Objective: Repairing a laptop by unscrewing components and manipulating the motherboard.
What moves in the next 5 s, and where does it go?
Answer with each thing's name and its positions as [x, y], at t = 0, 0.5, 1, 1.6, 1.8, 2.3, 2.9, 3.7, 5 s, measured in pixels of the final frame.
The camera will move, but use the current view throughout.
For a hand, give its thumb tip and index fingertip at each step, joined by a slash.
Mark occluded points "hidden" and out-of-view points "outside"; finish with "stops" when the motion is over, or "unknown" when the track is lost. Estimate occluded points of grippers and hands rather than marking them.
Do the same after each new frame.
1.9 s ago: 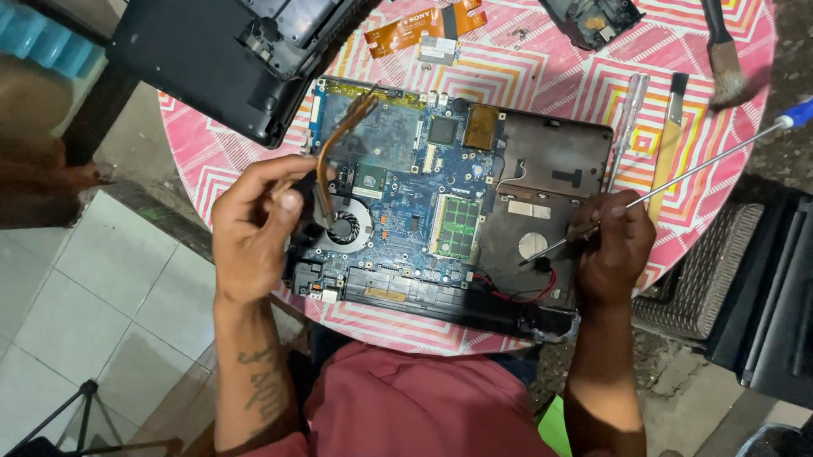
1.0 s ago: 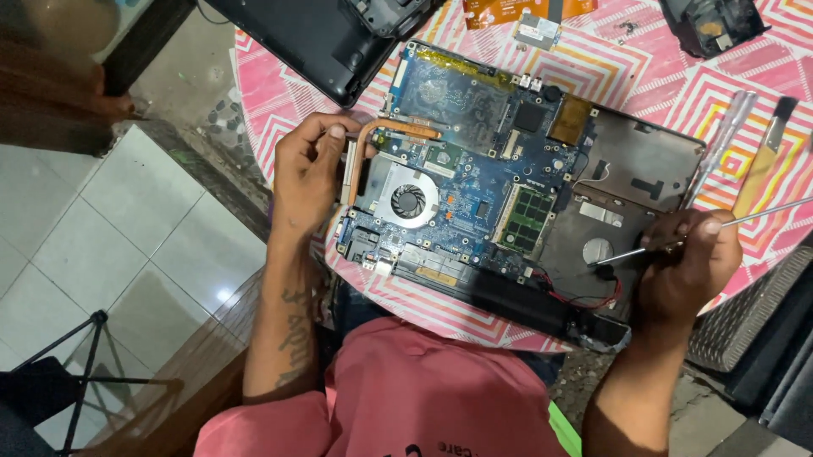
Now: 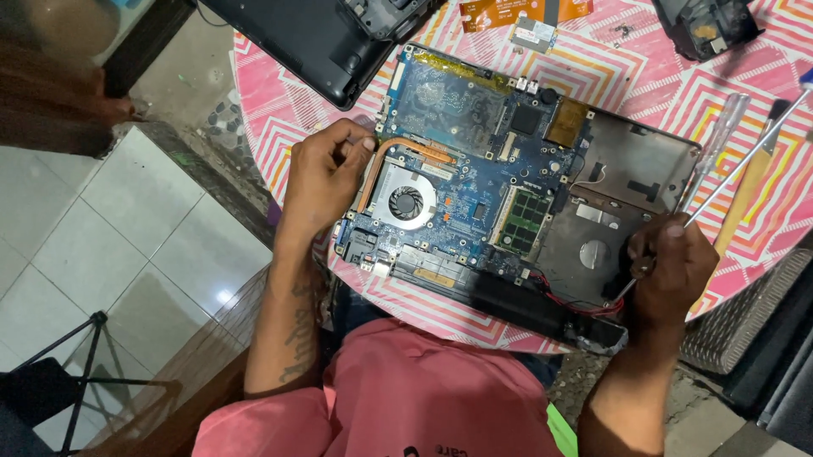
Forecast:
copper heat pipe heatsink: [387, 143] [391, 146] [396, 152] [410, 151] [410, 151] [411, 150] [410, 149] [409, 149] [437, 163]
long screwdriver with blue and white handle: [729, 178] [728, 183] [726, 185] [734, 181] [734, 181] [734, 181] [732, 182] [736, 178] [779, 157]
left hand: [366, 144]/[371, 152] [378, 151]/[367, 163] [383, 154]/[365, 164] [399, 152]/[402, 147] [396, 153]/[398, 151] [399, 153]/[399, 150] [400, 150]/[403, 148] [404, 157]/[403, 144] [448, 170]/[460, 159]
right hand: [675, 222]/[647, 251] [677, 221]/[652, 250] [676, 222]/[651, 252] [679, 222]/[649, 250] [680, 223]/[649, 252] [679, 223]/[652, 251] [681, 221]/[655, 252] [680, 223]/[650, 251] [697, 223]/[670, 252]

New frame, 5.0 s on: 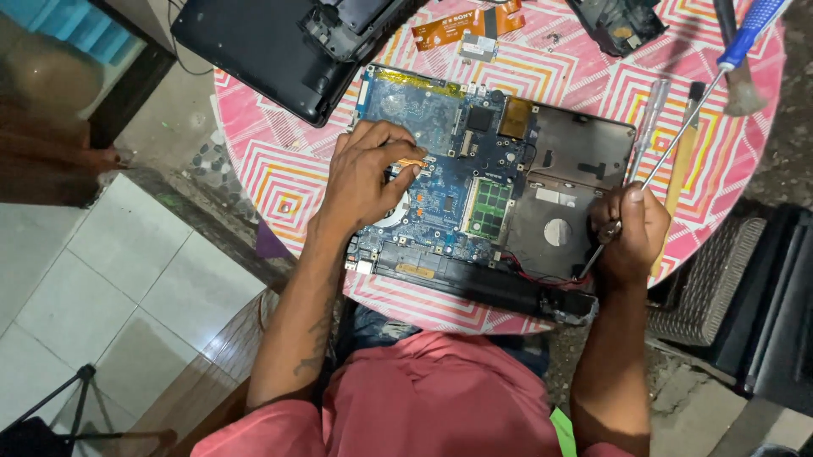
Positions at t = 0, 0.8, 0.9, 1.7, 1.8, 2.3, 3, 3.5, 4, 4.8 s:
long screwdriver with blue and white handle: [689, 123] [747, 179] [750, 193] [743, 106] [735, 113] [714, 127] [710, 125] [725, 113] [726, 111] [702, 125]
right hand: [634, 189]/[619, 219] [659, 187]/[627, 198] [659, 189]/[626, 193] [627, 65]/[598, 67] [628, 64]/[606, 65] [639, 65]/[621, 54] [630, 65]/[611, 54] [647, 58]/[606, 68] [649, 62]/[606, 86] [630, 57]/[605, 54]

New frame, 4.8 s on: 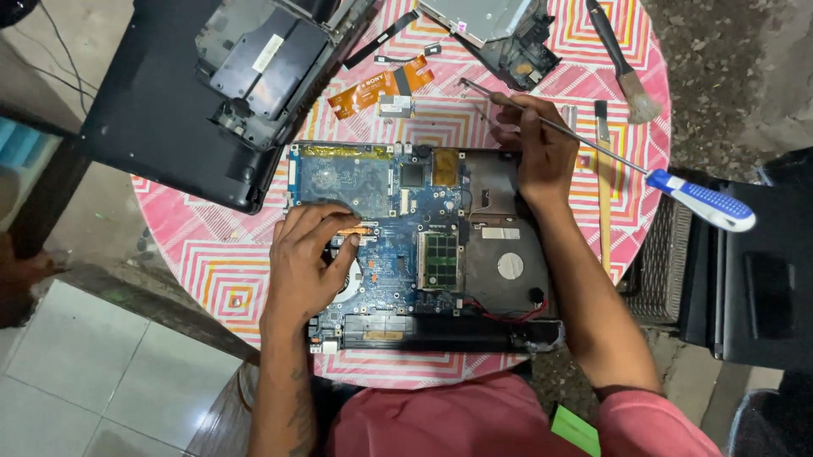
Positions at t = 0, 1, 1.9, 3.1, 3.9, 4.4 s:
copper heat pipe heatsink: [351, 231] [347, 230] [306, 246] stops
long screwdriver with blue and white handle: [607, 152] [600, 154] [616, 180] [594, 182] [605, 184] [602, 185]
tiny screw: [462, 81] [460, 85] [417, 198] [389, 236] stops
left hand: [355, 236]/[360, 224] [355, 237]/[360, 223] [382, 247]/[367, 217] [375, 246]/[390, 232] stops
right hand: [529, 104]/[508, 100] [516, 110]/[500, 107] [543, 179]/[509, 186] [501, 201]/[477, 213] [509, 200]/[484, 207] [502, 205]/[479, 211]

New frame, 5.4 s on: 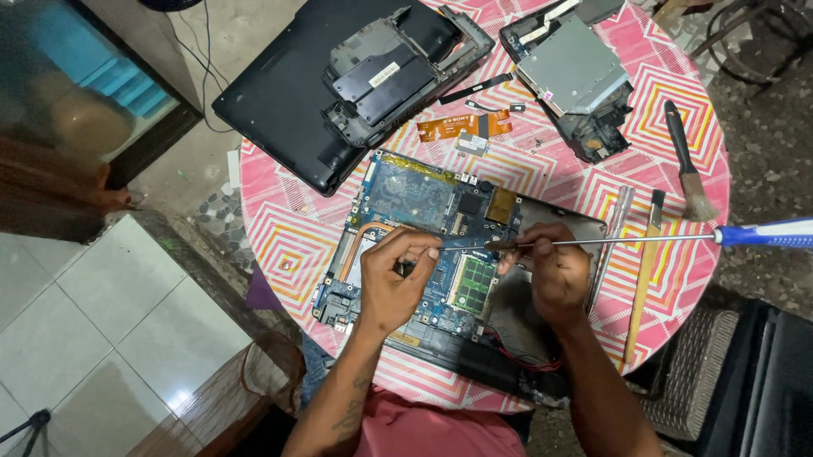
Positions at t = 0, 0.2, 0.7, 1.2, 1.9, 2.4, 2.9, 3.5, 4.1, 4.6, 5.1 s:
copper heat pipe heatsink: [370, 226] [370, 226] [370, 226] [370, 226] [370, 226] [370, 226] [370, 226] [370, 226] [370, 226] [389, 230] [405, 234]
long screwdriver with blue and white handle: [645, 239] [642, 224] [648, 231] [647, 232] [647, 234] [647, 235] [635, 233] [638, 235] [641, 236] [652, 229] [647, 217]
tiny screw: [440, 250] [443, 252] [442, 252] [441, 253] [440, 251] [441, 252] [441, 250] [447, 248] [451, 235] [463, 222] [463, 231]
left hand: [430, 245]/[442, 242] [437, 249]/[447, 246] [434, 251]/[444, 248] [432, 251]/[443, 249] [431, 249]/[441, 247] [433, 250]/[443, 247] [431, 246]/[445, 238] [435, 249]/[451, 241] [433, 247]/[433, 214] [421, 213]/[421, 217] [401, 222]/[409, 215]
right hand: [549, 240]/[520, 244] [547, 238]/[521, 242] [551, 238]/[525, 242] [548, 239]/[522, 243] [545, 242]/[521, 244] [545, 240]/[522, 245] [553, 237]/[531, 242] [551, 236]/[529, 240] [562, 235]/[534, 236] [568, 222]/[541, 222] [570, 218]/[540, 222]

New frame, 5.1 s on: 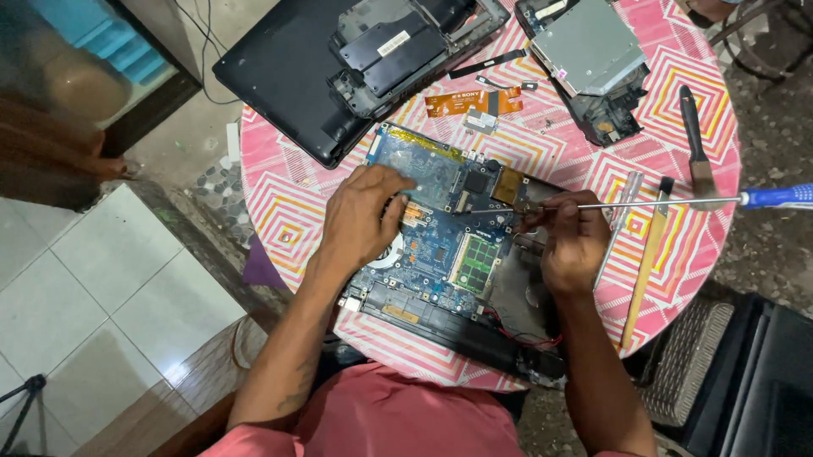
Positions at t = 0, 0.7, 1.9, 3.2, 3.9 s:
copper heat pipe heatsink: [409, 212] hidden hidden hidden [377, 202]
long screwdriver with blue and white handle: [658, 203] [613, 156] [565, 130] [497, 145] [476, 125]
left hand: [405, 200]/[413, 193] [415, 224]/[413, 218] [420, 223]/[414, 218] [485, 121]/[531, 95] [382, 212]/[385, 182]
right hand: [578, 201]/[547, 205] [498, 183]/[484, 205] [441, 193]/[445, 200] [552, 135]/[575, 65] [560, 56]/[553, 36]

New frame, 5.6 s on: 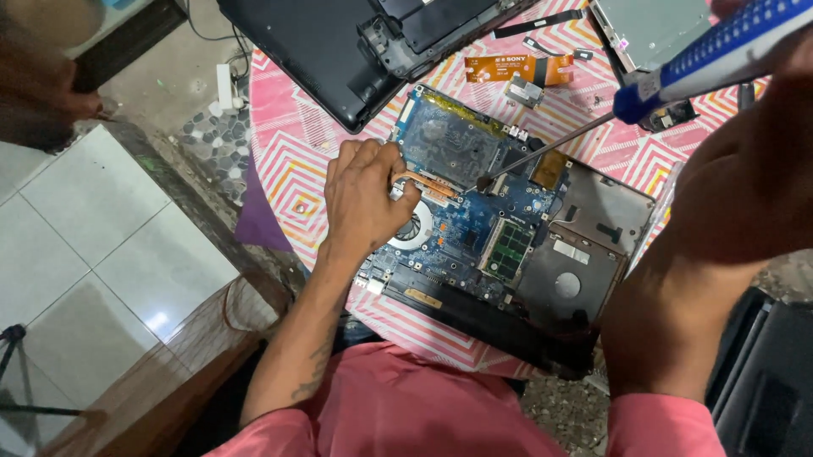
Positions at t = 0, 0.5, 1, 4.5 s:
long screwdriver with blue and white handle: [628, 105] [639, 101] [655, 95] hidden
left hand: [407, 191]/[398, 180] [403, 183]/[396, 179] [393, 174]/[396, 176] [371, 200]/[368, 189]

